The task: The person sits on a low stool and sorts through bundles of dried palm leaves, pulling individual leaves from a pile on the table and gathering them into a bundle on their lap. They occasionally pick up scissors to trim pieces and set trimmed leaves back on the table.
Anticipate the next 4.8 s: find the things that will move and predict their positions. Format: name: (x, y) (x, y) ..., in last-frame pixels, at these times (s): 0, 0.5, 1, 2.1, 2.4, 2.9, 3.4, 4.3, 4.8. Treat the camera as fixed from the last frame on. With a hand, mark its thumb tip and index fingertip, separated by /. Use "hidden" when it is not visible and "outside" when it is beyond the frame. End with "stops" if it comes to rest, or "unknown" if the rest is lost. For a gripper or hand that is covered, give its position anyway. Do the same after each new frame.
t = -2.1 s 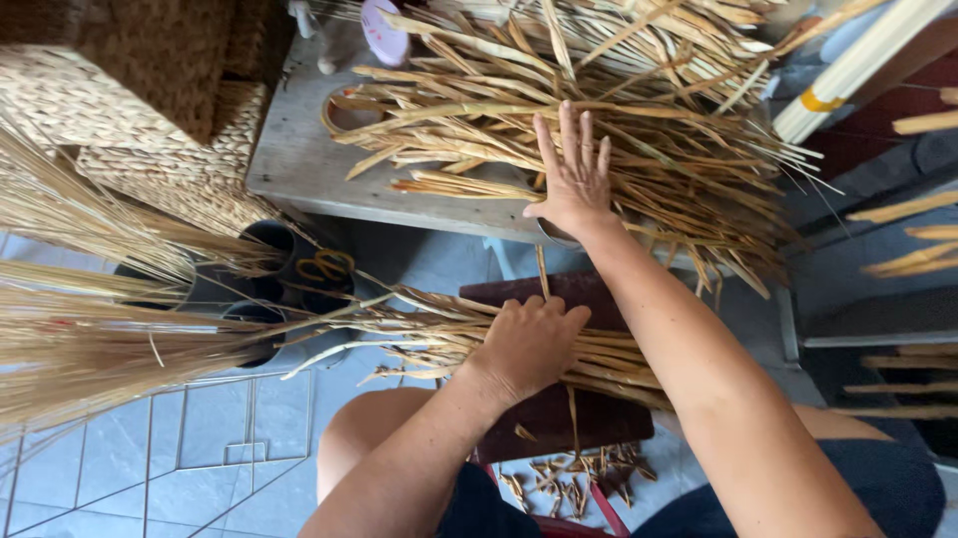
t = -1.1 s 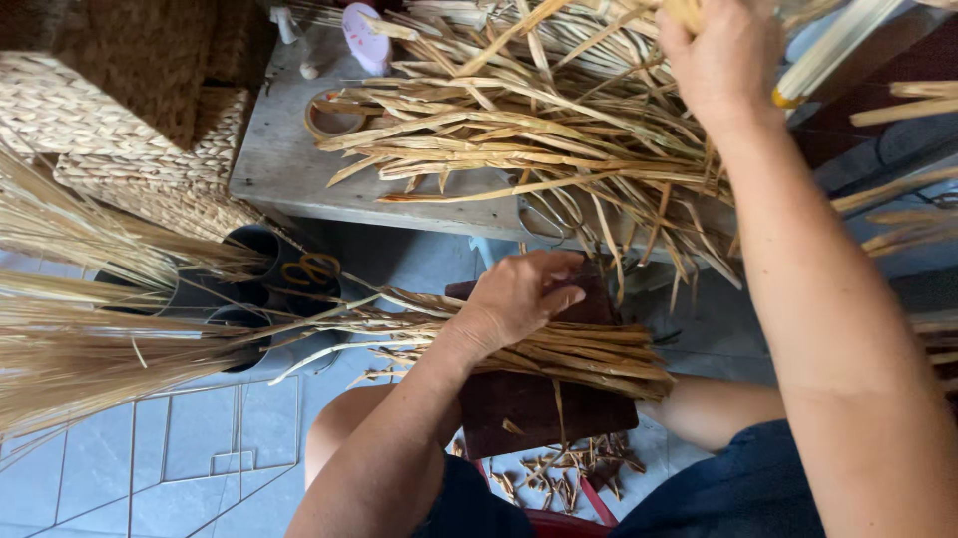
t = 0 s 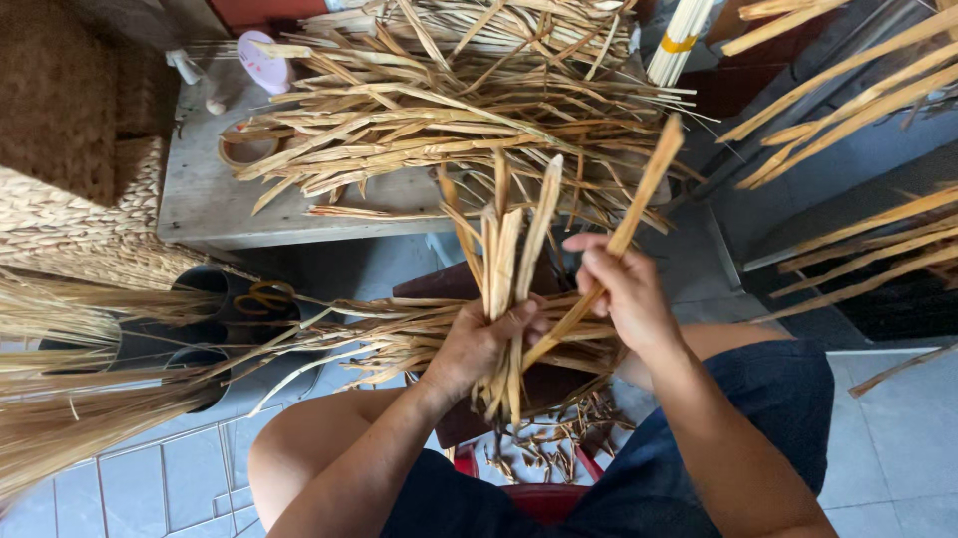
handful of dried palm leaves: (506, 291) (497, 286) (542, 325) (536, 356) (532, 358) (500, 420) (481, 293) (449, 325) (450, 326)
left hand: (531, 306)/(546, 304) (519, 303)/(527, 281) (559, 365)/(564, 361) (558, 379)/(563, 333) (560, 373)/(564, 335) (572, 399)/(579, 356) (343, 333)/(342, 259) (499, 354)/(509, 295) (500, 375)/(509, 297)
right hand: (587, 255)/(566, 248) (557, 278)/(548, 252) (572, 313)/(545, 253) (607, 283)/(561, 239) (570, 306)/(529, 270) (569, 339)/(522, 325) (645, 294)/(649, 274) (566, 373)/(555, 292) (564, 380)/(544, 293)

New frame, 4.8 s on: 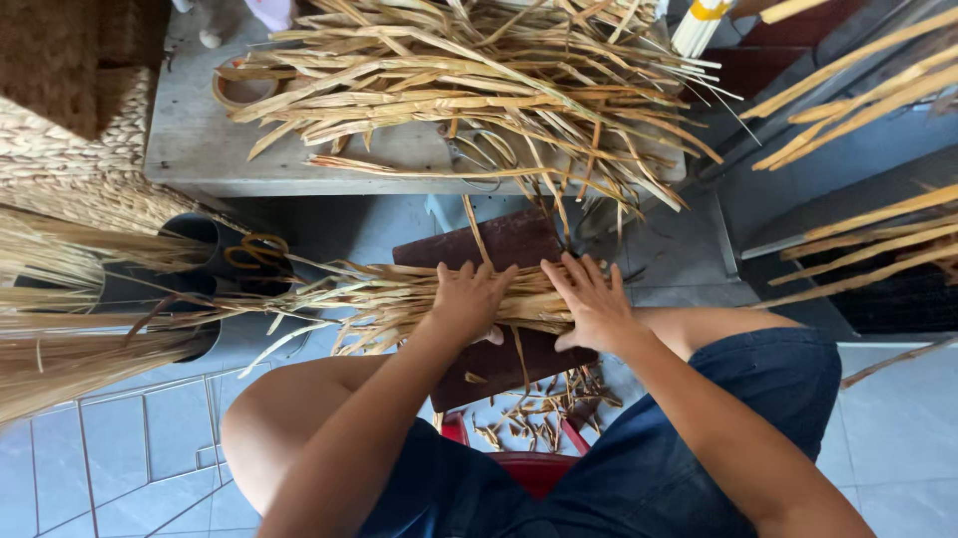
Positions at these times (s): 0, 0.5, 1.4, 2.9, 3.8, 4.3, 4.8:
handful of dried palm leaves: hidden (460, 103) (478, 43) (571, 264) (569, 319) (559, 334) (552, 327)
left hand: (496, 342)/(511, 265) (513, 335)/(520, 277) (503, 281)/(502, 232) (574, 337)/(579, 312) (573, 382)/(580, 351) (570, 379)/(581, 354) (573, 364)/(580, 347)
right hand: (560, 351)/(546, 264) (503, 185)/(498, 161) (501, 62)/(511, 42) (560, 298)/(556, 241) (703, 246)/(634, 174) (702, 202)/(666, 180) (656, 240)/(615, 205)

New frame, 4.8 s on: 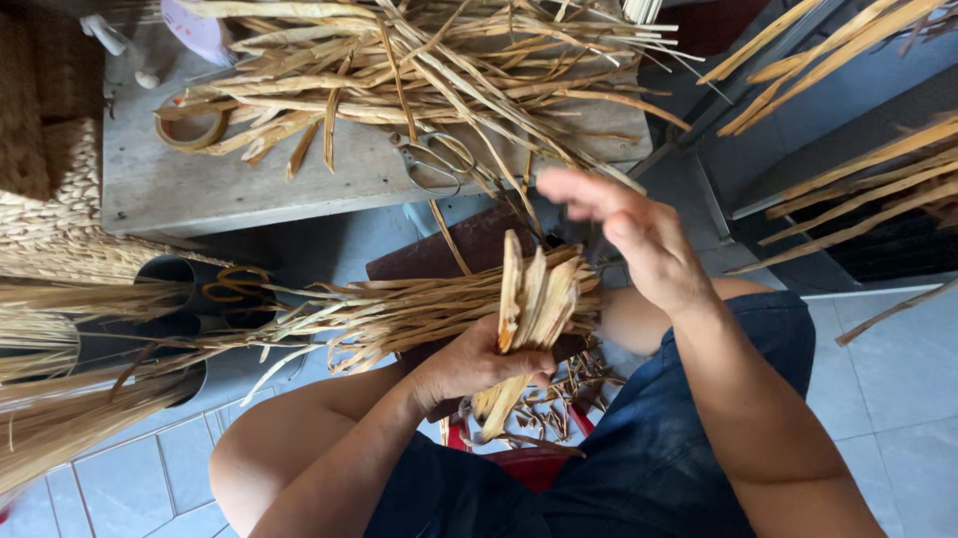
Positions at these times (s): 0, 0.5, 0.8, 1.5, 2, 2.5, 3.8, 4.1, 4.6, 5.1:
handful of dried palm leaves: (524, 329) (516, 341) (505, 346) (507, 344) (508, 346) (491, 364) (373, 256) (385, 286) (421, 286) (425, 287)
left hand: (549, 363)/(557, 344) (554, 362)/(557, 338) (555, 354)/(559, 328) (557, 361)/(557, 334) (556, 350)/(554, 325) (540, 343)/(545, 320) (201, 284)/(199, 258) (223, 306)/(200, 270) (476, 344)/(482, 250) (483, 323)/(487, 259)
right hand: (600, 236)/(555, 203) (539, 295)/(488, 255) (521, 308)/(517, 290) (520, 301)/(481, 268) (522, 305)/(516, 296) (500, 329)/(463, 285) (552, 268)/(551, 241) (565, 278)/(560, 251) (562, 292)/(550, 248) (559, 288)/(541, 240)

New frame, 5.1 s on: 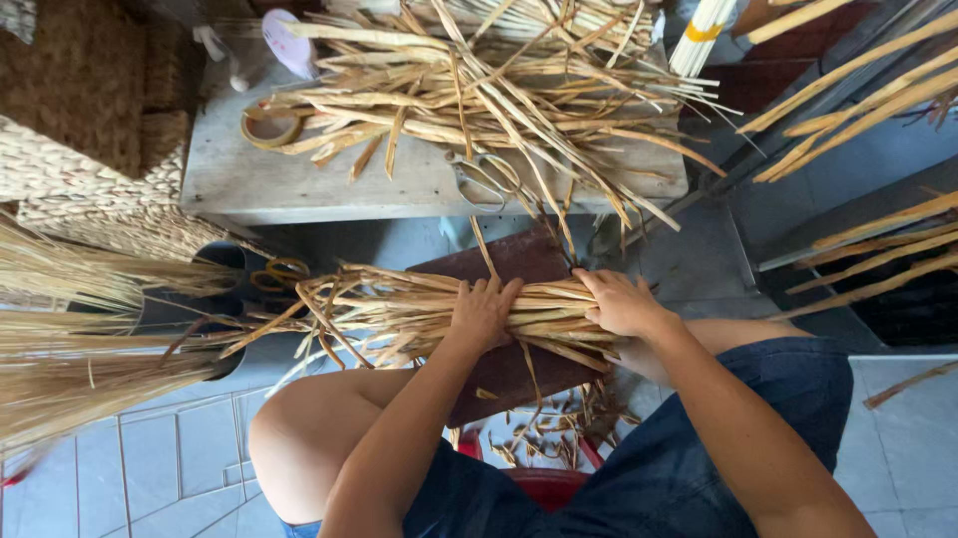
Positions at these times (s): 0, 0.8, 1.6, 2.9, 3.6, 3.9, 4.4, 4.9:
handful of dried palm leaves: hidden (487, 94) (487, 94) (466, 227) (550, 301) (558, 301) (550, 307) (533, 322)
left hand: (507, 340)/(518, 279) (505, 337)/(511, 278) (496, 337)/(500, 273) (497, 228)/(492, 210) (571, 327)/(560, 296) (572, 332)/(554, 272) (566, 356)/(549, 333) (485, 276)/(510, 230)
right hand: (585, 313)/(573, 266) (451, 152)/(454, 111) (525, 109)/(544, 36) (521, 293)/(513, 248) (657, 237)/(633, 199) (583, 259)/(570, 215) (529, 328)/(517, 258) (525, 347)/(513, 310)

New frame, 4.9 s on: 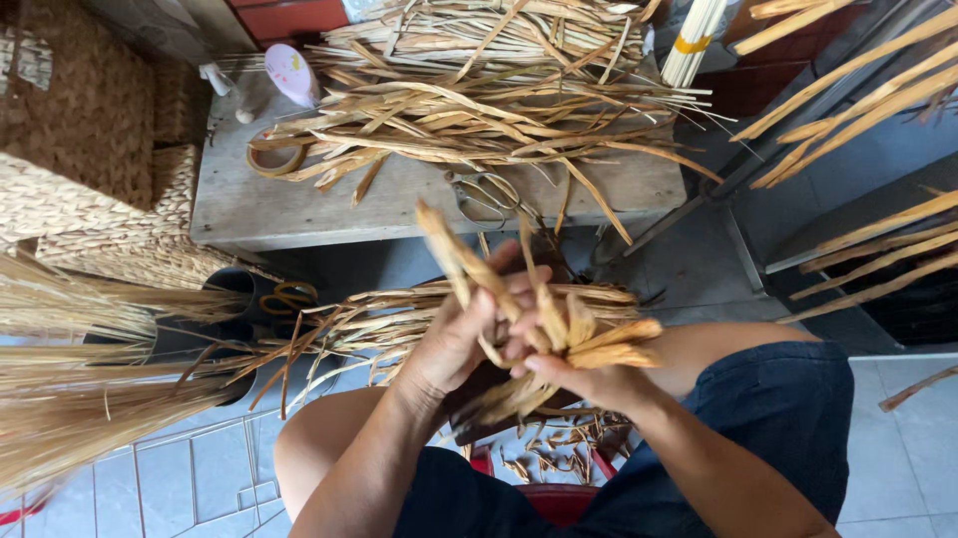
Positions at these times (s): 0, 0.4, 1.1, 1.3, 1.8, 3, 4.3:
handful of dried palm leaves: (539, 336) (522, 331) (544, 313) (544, 340) (557, 359) (450, 290) (459, 302)
left hand: (485, 295)/(510, 247) (480, 272)/(493, 249) (561, 330)/(551, 287) (586, 361)/(575, 340) (594, 372)/(591, 341) (309, 306)/(307, 277) (495, 340)/(493, 282)
right hand: (529, 362)/(516, 326) (548, 310)/(532, 306) (548, 304)/(547, 269) (611, 260)/(595, 198) (609, 268)/(575, 262) (626, 323)/(621, 299) (555, 523)/(468, 482)

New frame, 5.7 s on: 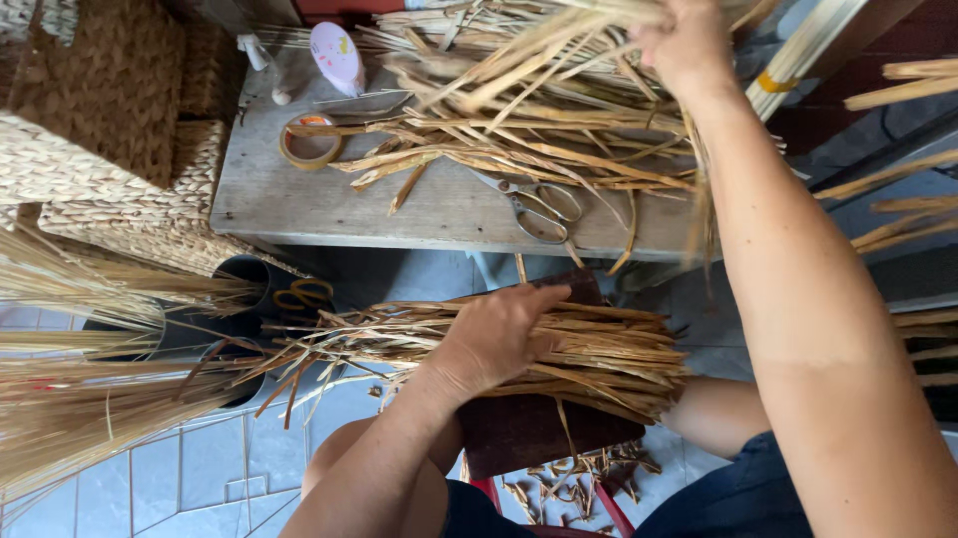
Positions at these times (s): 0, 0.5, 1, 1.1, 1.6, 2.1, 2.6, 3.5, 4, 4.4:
handful of dried palm leaves: (636, 22) (525, 293) (584, 360) (611, 383) (711, 454) (663, 458) (677, 478) (628, 455) stops
left hand: (560, 344)/(561, 287) (521, 247)/(564, 240) (568, 327)/(566, 300) (576, 357)/(578, 323) (622, 441)/(641, 406) (630, 449)/(642, 409) (632, 448)/(632, 421) (635, 432)/(635, 391) (630, 430)/(630, 380) (631, 427)/(629, 382)
right hand: (629, 25)/(634, 19) (552, 342)/(553, 279) (526, 521)/(523, 448) (566, 467)/(559, 426) (745, 328)/(675, 302) (796, 388)/(692, 301) (703, 416)/(635, 337) (618, 385)/(631, 377) (628, 376)/(634, 371) (620, 398)/(620, 377)

